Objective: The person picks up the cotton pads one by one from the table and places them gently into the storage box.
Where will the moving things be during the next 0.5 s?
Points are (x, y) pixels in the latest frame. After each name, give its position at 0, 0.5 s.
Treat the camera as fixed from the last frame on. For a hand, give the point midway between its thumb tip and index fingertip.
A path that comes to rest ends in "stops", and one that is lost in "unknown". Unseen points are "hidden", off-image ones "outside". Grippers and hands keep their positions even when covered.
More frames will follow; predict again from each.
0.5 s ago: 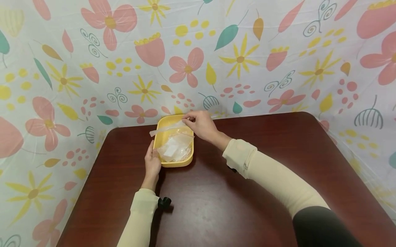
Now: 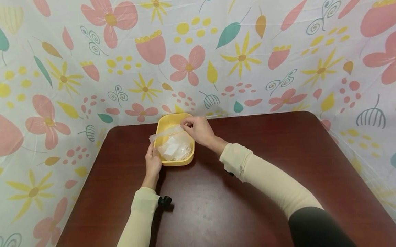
right hand: (187, 126) (187, 143)

